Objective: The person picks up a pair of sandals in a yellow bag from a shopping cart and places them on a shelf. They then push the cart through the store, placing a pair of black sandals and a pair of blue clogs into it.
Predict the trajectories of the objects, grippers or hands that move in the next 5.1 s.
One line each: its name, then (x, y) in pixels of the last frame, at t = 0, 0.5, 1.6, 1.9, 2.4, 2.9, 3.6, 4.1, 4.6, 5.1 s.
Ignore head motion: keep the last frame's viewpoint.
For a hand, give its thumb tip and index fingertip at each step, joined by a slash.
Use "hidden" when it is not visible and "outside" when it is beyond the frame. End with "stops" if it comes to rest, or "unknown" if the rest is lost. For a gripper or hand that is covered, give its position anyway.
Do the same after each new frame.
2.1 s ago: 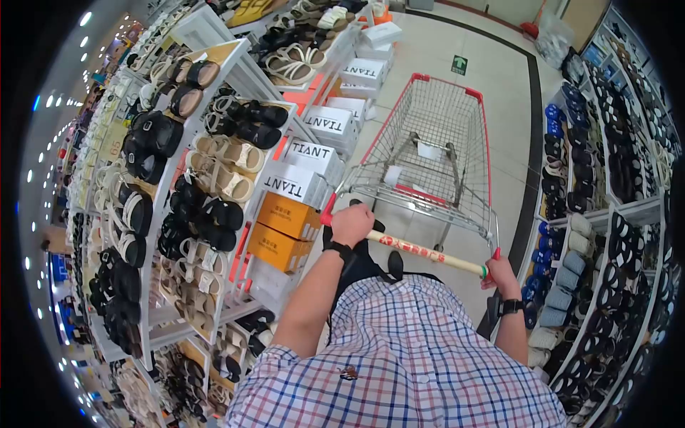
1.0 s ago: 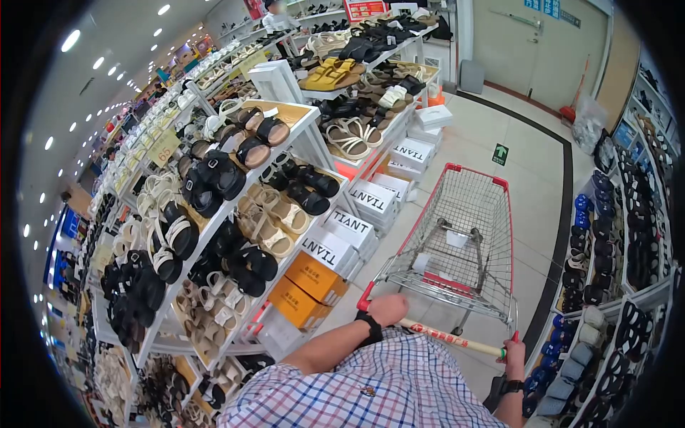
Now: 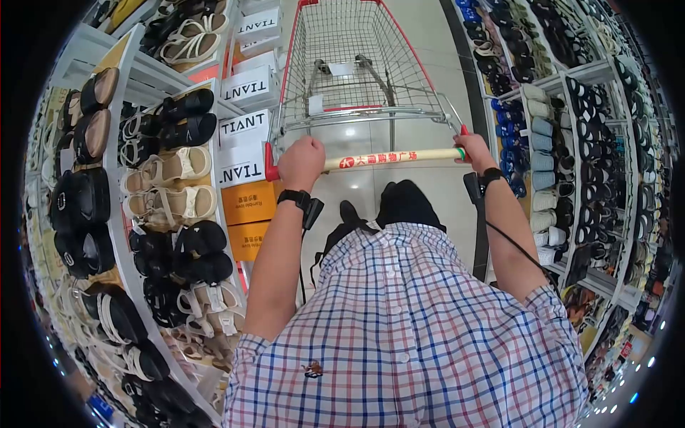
wire shopping cart with red trim: (355, 83) (349, 76) (323, 73) (320, 76) (293, 79) (288, 80) (286, 80) stops
left hand: (314, 141)/(310, 148) (308, 137)/(305, 145) (308, 140)/(308, 148) (313, 143)/(308, 152) (310, 148)/(305, 153) (297, 150)/(291, 155) (299, 147)/(291, 151) (293, 140)/(293, 142) (280, 133)/(271, 115) (287, 136)/(287, 134)
right hand: (455, 138)/(455, 141) (452, 137)/(450, 140) (453, 121)/(447, 118) (453, 125)/(449, 122) (399, 117)/(419, 128) (392, 109)/(407, 125) (392, 109)/(403, 123) stops

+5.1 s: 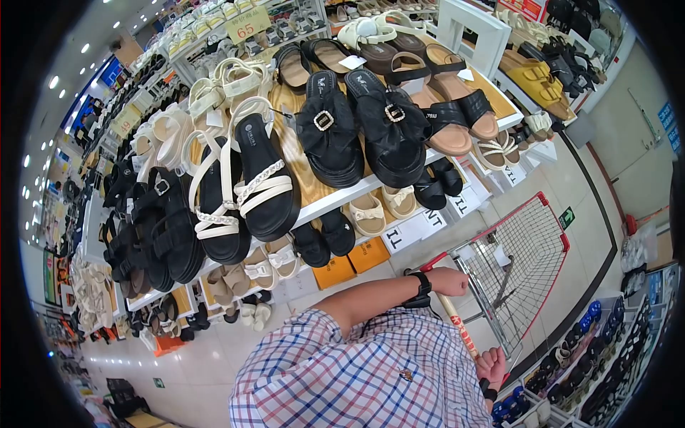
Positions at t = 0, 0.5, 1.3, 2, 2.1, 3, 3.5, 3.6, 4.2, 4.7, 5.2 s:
wire shopping cart with red trim: (498, 266) (502, 267) (500, 267) (500, 267) (500, 267) (517, 270) (526, 277) (525, 278) (530, 290) (525, 302) (530, 304)
right hand: (502, 346)/(495, 359) (502, 347)/(496, 360) (502, 346)/(495, 359) (501, 346)/(495, 359) (501, 346)/(495, 359) (502, 347)/(489, 343) (504, 355)/(501, 354) (502, 362)/(500, 363) (491, 366)/(484, 382) (493, 376)/(486, 388) (497, 374)/(494, 376)

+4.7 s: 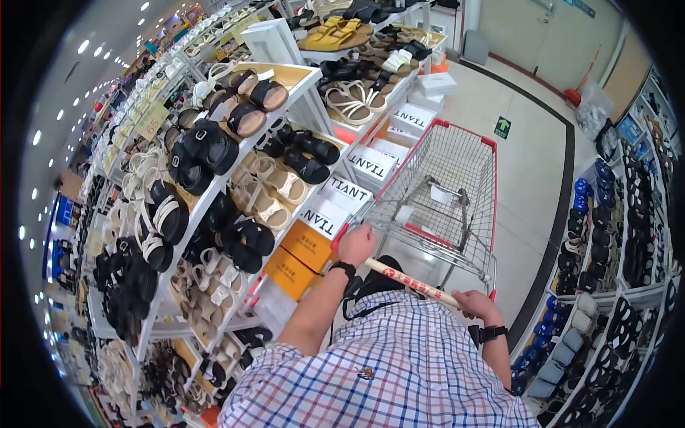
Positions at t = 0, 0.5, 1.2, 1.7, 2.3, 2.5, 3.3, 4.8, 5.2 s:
wire shopping cart with red trim: (435, 205) (445, 206) (428, 196) (420, 193) (423, 191) (424, 192) (425, 195) (414, 211) (408, 205)
left hand: (371, 232)/(368, 233) (368, 226)/(365, 227) (357, 215)/(354, 216) (355, 211)/(353, 213) (354, 211)/(353, 213) (354, 211)/(352, 213) (355, 211)/(352, 213) (350, 227)/(349, 225) (343, 228)/(348, 224)
right hand: (455, 293)/(461, 310) (458, 290)/(461, 295) (450, 285)/(452, 283) (468, 262)/(468, 256) (462, 265)/(466, 256) (462, 266)/(464, 257) (466, 263)/(460, 267) (448, 292)/(447, 299) (458, 291)/(461, 294)

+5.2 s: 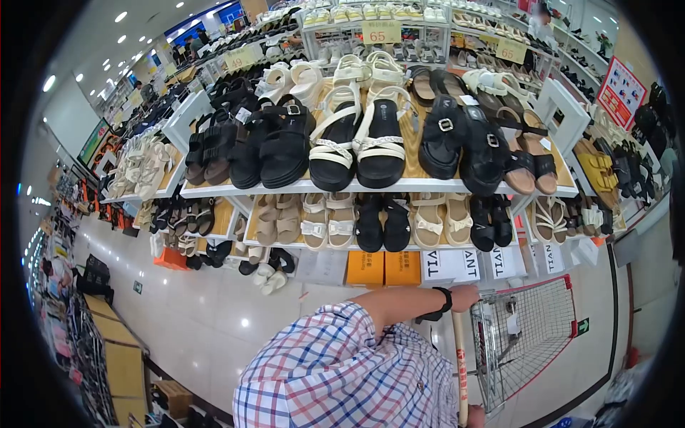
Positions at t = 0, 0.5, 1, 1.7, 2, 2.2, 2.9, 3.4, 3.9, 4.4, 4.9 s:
wire shopping cart with red trim: (513, 336) (506, 324) (494, 332) stops
left hand: (467, 304)/(471, 304) (459, 299)/(463, 299) (446, 305)/(450, 305) (441, 309)/(442, 310) stops
right hand: (464, 412)/(462, 414) (471, 405)/(470, 407) (448, 414)/(446, 415) (451, 417)/(446, 418) (454, 415)/(448, 417) (455, 415)/(450, 417) (460, 420)/(458, 421) (460, 422)/(466, 420) stops

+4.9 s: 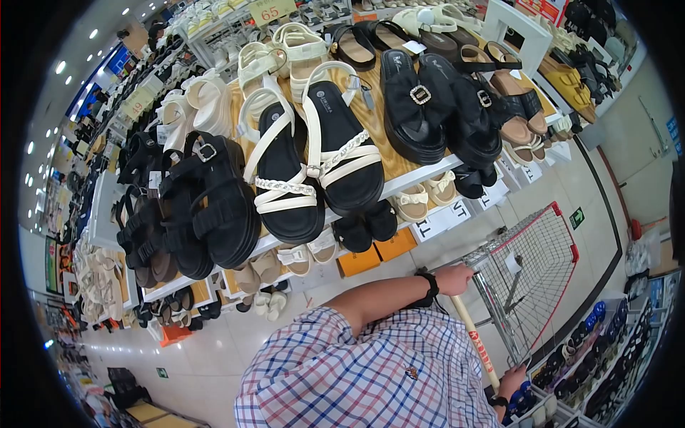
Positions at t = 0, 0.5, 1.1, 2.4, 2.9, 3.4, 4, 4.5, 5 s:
wire shopping cart with red trim: (514, 279) (516, 278) (521, 277) (524, 272) stops
left hand: (462, 282)/(463, 282) (463, 281)/(467, 279) (461, 280)/(469, 268) (469, 265)/(474, 257) stops

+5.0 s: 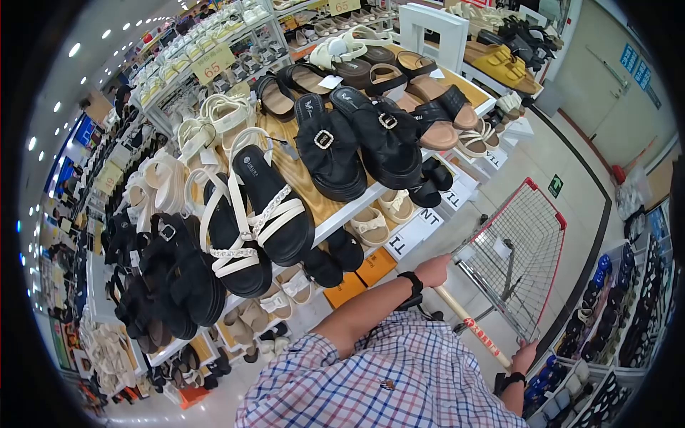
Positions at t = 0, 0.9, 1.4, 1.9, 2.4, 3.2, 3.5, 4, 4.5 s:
wire shopping cart with red trim: (503, 260) (514, 263) (510, 261) (506, 261) (515, 260) (519, 276) stops
left hand: (441, 270)/(446, 263) (444, 268)/(446, 260) (444, 265)/(444, 260) (439, 266)/(436, 260) (451, 291)/(450, 279) (463, 310)/(460, 298) (463, 312)/(461, 301) (463, 315)/(463, 299) (461, 318)/(459, 302)
right hand: (523, 343)/(530, 341) (526, 342)/(530, 342) (530, 337)/(529, 339) (530, 334)/(530, 337) (547, 325)/(547, 327) stops

